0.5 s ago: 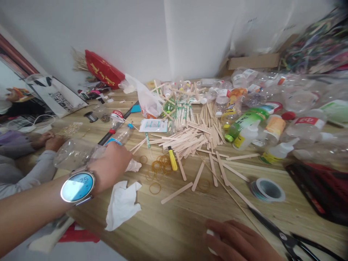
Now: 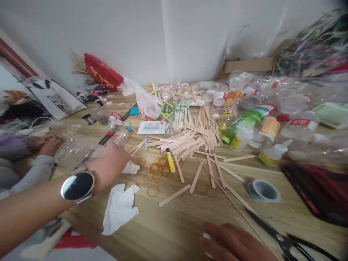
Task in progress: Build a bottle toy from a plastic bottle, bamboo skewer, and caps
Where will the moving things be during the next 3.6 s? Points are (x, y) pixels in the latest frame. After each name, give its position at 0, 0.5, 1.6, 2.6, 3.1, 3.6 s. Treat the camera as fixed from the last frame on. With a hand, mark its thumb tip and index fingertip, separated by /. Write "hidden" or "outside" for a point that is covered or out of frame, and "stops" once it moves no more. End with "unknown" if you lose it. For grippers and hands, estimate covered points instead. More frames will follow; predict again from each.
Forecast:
clear plastic bottle with red label: (75, 152) (47, 155) (173, 184) (173, 186) (172, 186) (170, 184)
white bottle cap: hidden (214, 231) (213, 218) stops
left hand: (114, 158)/(122, 162) (100, 156)/(119, 150) (165, 158)/(171, 158) (162, 163)/(172, 162) (164, 169)/(172, 165) (163, 160)/(167, 156)

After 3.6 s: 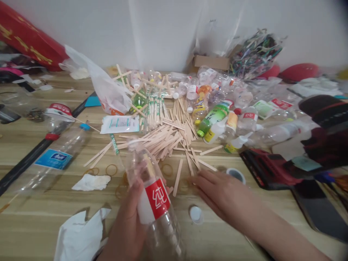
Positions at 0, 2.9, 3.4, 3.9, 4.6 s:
clear plastic bottle with red label: (154, 202) (120, 162) (120, 167) (121, 171) (121, 171)
black scissors: (259, 226) (259, 226) (259, 226) (259, 226) (266, 229)
left hand: (142, 175)/(145, 163) (140, 169)/(112, 152) (142, 178)/(103, 154) (165, 228)/(170, 210) (194, 221)/(202, 219)

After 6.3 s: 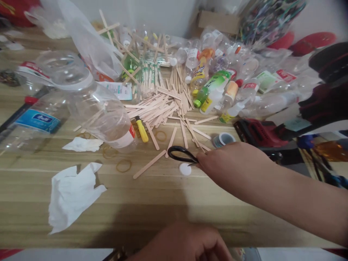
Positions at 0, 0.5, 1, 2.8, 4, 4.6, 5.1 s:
white bottle cap: (185, 169) (185, 169) (185, 169) (185, 169) (179, 184) (181, 192) (179, 187)
black scissors: (195, 159) (190, 163) (189, 164) (182, 165) (213, 192) (222, 201) (215, 197)
right hand: (218, 163)/(208, 168) (213, 168)/(207, 172) (213, 166)/(206, 173) (195, 173)/(203, 184) (207, 188)/(213, 197) (195, 191)/(213, 216) (194, 188)/(208, 208)

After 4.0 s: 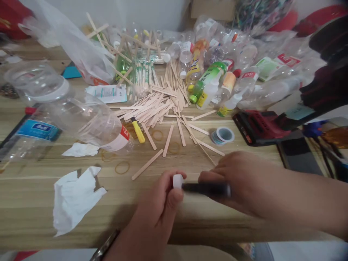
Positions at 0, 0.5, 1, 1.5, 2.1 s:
white bottle cap: (178, 182) (180, 190) (177, 185) (176, 182) (176, 172)
black scissors: (209, 189) (216, 198) (211, 194) (212, 192) (199, 179)
left hand: (181, 185)/(184, 182) (183, 195)/(185, 178) (184, 190)/(183, 180) (180, 185)/(179, 175) (185, 179)/(180, 160)
right hand: (203, 186)/(210, 194) (191, 190)/(209, 214) (191, 186)/(206, 205) (190, 185)/(205, 201) (195, 167)/(199, 172)

